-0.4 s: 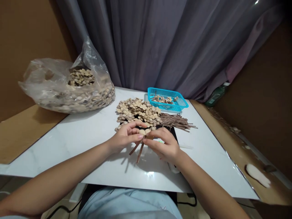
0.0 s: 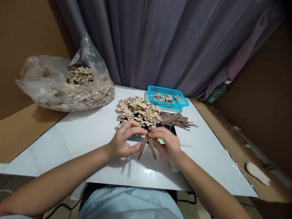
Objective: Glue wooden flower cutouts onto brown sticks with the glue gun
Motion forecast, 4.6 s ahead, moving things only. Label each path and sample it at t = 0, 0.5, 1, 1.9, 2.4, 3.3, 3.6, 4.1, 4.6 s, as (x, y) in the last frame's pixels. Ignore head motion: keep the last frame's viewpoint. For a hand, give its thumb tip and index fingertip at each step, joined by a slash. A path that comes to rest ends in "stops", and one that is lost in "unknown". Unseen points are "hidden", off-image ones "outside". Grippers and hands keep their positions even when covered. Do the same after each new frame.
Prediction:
wooden flower with two brown strips: (146, 135) (147, 141) (147, 139) (146, 134) (146, 134) (145, 134) (144, 135) (141, 141) (146, 136)
left hand: (143, 143)/(148, 134) (143, 145)/(147, 144) (146, 136)/(144, 137) (147, 130)/(142, 127) (147, 130)/(139, 124) (144, 131)/(137, 122) (142, 130)/(140, 121) (141, 123)/(139, 115) (144, 135)/(142, 118)
right hand: (153, 139)/(148, 138) (152, 145)/(147, 145) (149, 138)/(148, 136) (147, 130)/(148, 132) (146, 130)/(148, 131) (148, 131)/(150, 127) (148, 133)/(151, 126) (144, 138)/(146, 128) (150, 134)/(153, 126)

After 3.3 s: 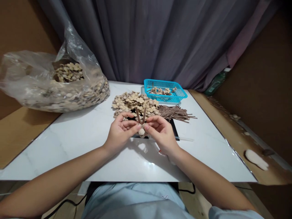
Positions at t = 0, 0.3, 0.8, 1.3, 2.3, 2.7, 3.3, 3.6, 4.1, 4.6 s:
wooden flower with two brown strips: (142, 130) (141, 131) (138, 137) (142, 132) (143, 132) (142, 133) (143, 132) (144, 133) (143, 134) (143, 131)
left hand: (141, 126)/(133, 118) (138, 125)/(136, 116) (137, 119)/(135, 110) (141, 131)/(138, 114) (142, 131)/(139, 116) (142, 131)/(139, 116) (142, 131)/(137, 116) (143, 131)/(138, 118) (142, 131)/(139, 119) (141, 127)/(137, 119)
right hand: (144, 126)/(147, 122) (144, 128)/(147, 121) (140, 134)/(143, 123) (146, 129)/(149, 121) (148, 130)/(151, 121) (145, 132)/(149, 119) (147, 129)/(152, 120) (147, 129)/(152, 119) (145, 129)/(147, 119) (150, 119)/(148, 123)

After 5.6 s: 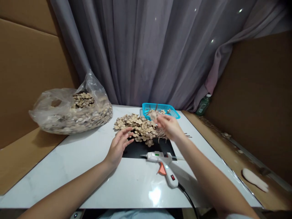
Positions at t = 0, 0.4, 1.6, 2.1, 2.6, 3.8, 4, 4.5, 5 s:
wooden flower with two brown strips: (154, 117) (169, 109) stops
white glue gun with orange trigger: (164, 162) (164, 162) (164, 162) (164, 162) (164, 162) (164, 162) (168, 168) (173, 140) (162, 140)
wooden flower cutout: hidden hidden (117, 146) (117, 146) (117, 146) (121, 141) (120, 142) (134, 147) (136, 151)
left hand: (128, 133)/(131, 129) (132, 134)/(132, 131) (118, 135)/(120, 135) (116, 132)/(118, 133) (116, 132)/(117, 134) (125, 143)/(126, 135) (125, 146)/(125, 139) (139, 149)/(139, 147) (136, 160)/(140, 152)
right hand: (155, 117)/(156, 119) (163, 124)/(165, 126) (153, 105)/(155, 104) (153, 103)/(154, 103) (149, 105)/(150, 104) (165, 128)/(169, 135) (170, 166)/(181, 178) (166, 156)/(163, 152) (161, 154)/(159, 148)

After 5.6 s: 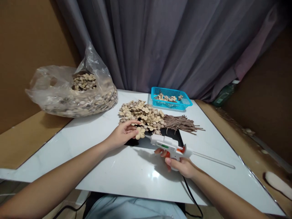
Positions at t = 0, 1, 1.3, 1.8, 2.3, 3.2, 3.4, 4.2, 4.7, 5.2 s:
left hand: (140, 131)/(140, 125) (141, 137)/(143, 132) (142, 138)/(144, 132) (142, 137)/(143, 130) (141, 135)/(142, 129) (142, 138)/(144, 132) (141, 139)/(144, 133) (140, 134)/(142, 129) (140, 134)/(142, 128) (141, 137)/(143, 131)
right hand: (166, 159)/(162, 158) (163, 155)/(159, 160) (163, 155)/(160, 161) stops

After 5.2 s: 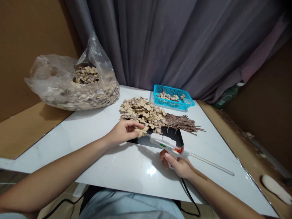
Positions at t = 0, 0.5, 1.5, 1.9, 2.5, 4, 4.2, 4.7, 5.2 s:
white glue gun with orange trigger: (171, 146) (171, 146) (167, 147) (170, 145) (173, 146) (182, 158) stops
wooden flower cutout: (142, 131) (142, 132) (138, 124) (134, 123) (142, 129) (148, 135) (147, 135) stops
left hand: (142, 134)/(144, 128) (142, 136)/(145, 130) (138, 125)/(139, 119) (135, 124)/(136, 115) (141, 134)/(143, 123) (146, 142)/(147, 130) (146, 141)/(147, 129) (145, 140)/(146, 129) (145, 138)/(145, 129)
right hand: (165, 153)/(162, 160) (164, 154)/(161, 160) (162, 154)/(159, 159) (165, 147)/(163, 157) (170, 141)/(180, 155) (218, 112)/(218, 116) (194, 125)/(188, 127) (167, 145)/(163, 147) (172, 146)/(173, 151)

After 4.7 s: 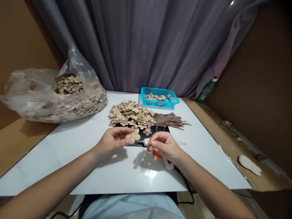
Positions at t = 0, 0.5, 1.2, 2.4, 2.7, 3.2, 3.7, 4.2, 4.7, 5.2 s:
wooden flower cutout: (133, 136) (133, 135) (133, 135) (126, 127) (124, 124) (125, 125) stops
left hand: (132, 141)/(133, 131) (132, 140)/(132, 131) (131, 140)/(132, 130) (124, 130)/(123, 121) (122, 127)/(121, 119) (123, 128)/(122, 120) stops
right hand: (151, 143)/(149, 145) (157, 143)/(157, 147) (156, 142)/(156, 143) (159, 140)/(158, 141) (157, 139)/(157, 141) (159, 145)/(160, 141) (157, 137)/(153, 140) (154, 144)/(156, 142) stops

